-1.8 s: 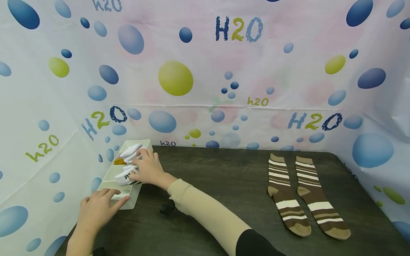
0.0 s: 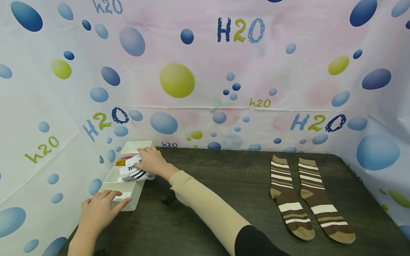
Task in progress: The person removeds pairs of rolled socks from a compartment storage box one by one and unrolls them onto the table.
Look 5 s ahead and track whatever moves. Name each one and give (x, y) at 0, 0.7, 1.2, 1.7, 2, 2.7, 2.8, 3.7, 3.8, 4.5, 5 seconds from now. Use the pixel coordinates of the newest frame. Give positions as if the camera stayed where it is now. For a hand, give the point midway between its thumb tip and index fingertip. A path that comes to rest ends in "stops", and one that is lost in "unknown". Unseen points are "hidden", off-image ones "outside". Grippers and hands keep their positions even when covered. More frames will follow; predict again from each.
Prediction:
white sock with black stripes: (135, 169) (136, 169) (135, 170) (139, 167) (150, 166) (184, 172) (189, 173) (218, 184) (221, 193) (224, 195) (226, 196)
white sock with black stripes: (135, 171) (136, 171) (135, 172) (139, 169) (150, 168) (184, 174) (189, 175) (218, 186) (221, 195) (224, 197) (226, 198)
left hand: (125, 198) (125, 198) (125, 198) (125, 199) (124, 199) (124, 199) (124, 198) (128, 195) (133, 193) (184, 181) (217, 205)
right hand: (134, 157) (135, 161) (136, 165) (142, 161) (153, 161) (188, 167) (193, 168) (220, 177) (223, 178) (225, 178) (225, 181)

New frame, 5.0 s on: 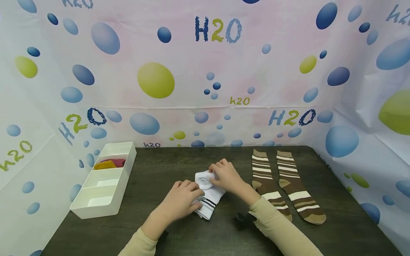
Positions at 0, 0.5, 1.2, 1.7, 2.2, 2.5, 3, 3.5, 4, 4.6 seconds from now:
left hand: (201, 201) (205, 211) (208, 219) stops
right hand: (209, 177) (211, 178) (201, 187) (200, 176) (196, 167) (195, 168) (194, 167) (196, 160) (194, 161) (193, 169)

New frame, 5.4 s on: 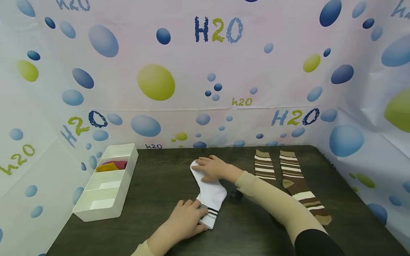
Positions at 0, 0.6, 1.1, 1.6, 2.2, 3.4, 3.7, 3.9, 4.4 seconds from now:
white sock with black stripes: (211, 191) (195, 189) (200, 182) (206, 184) (218, 185) (239, 185) stops
white sock with black stripes: (211, 193) (196, 194) (200, 188) (205, 189) (216, 189) (241, 188) (244, 188) stops
left hand: (207, 223) (175, 199) (184, 177) (196, 171) (213, 170) (237, 169) (239, 169) (238, 169) (241, 164)
right hand: (195, 175) (213, 177) (224, 195) (225, 212) (226, 220) (249, 220) (251, 215) (251, 212) (251, 208)

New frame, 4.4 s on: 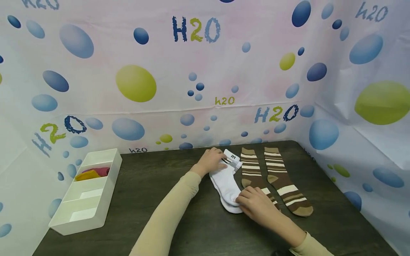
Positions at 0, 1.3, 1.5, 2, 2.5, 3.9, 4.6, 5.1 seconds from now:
white sock with black stripes: (225, 181) (213, 177) (206, 177) (196, 178) (194, 183) (193, 187) (188, 179) (188, 179)
left hand: (227, 163) (216, 153) (209, 153) (199, 155) (198, 162) (170, 174) (116, 202) (86, 220)
right hand: (238, 205) (224, 203) (218, 203) (206, 203) (202, 210) (200, 210) (161, 208) (139, 198)

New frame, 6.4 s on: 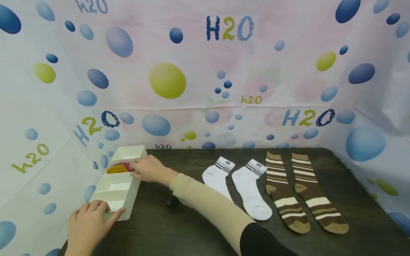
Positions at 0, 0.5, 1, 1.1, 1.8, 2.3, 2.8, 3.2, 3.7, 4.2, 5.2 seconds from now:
pink, purple and yellow sock pair: (120, 168) (118, 168) (119, 168) (118, 168) (120, 168) (121, 167) (121, 162) (125, 159) (123, 156) (126, 164) (147, 218)
left hand: (115, 215) (114, 216) (114, 216) (114, 215) (115, 217) (115, 216) (115, 216) (115, 215) (114, 213) (114, 209) (116, 205)
right hand: (130, 172) (124, 169) (127, 170) (127, 169) (129, 171) (128, 169) (126, 160) (130, 158) (131, 155) (135, 161) (156, 208)

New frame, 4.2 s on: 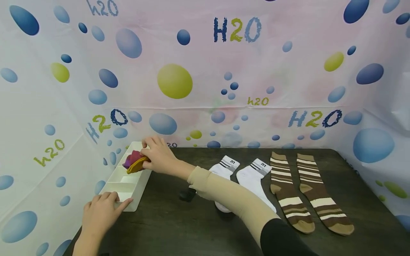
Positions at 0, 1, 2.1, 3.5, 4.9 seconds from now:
pink, purple and yellow sock pair: (135, 162) (155, 212) (163, 200) (165, 205) (168, 200)
left hand: (123, 204) (124, 200) (127, 195) (169, 223) (170, 224)
right hand: (143, 159) (163, 205) (168, 194) (160, 194) (159, 184)

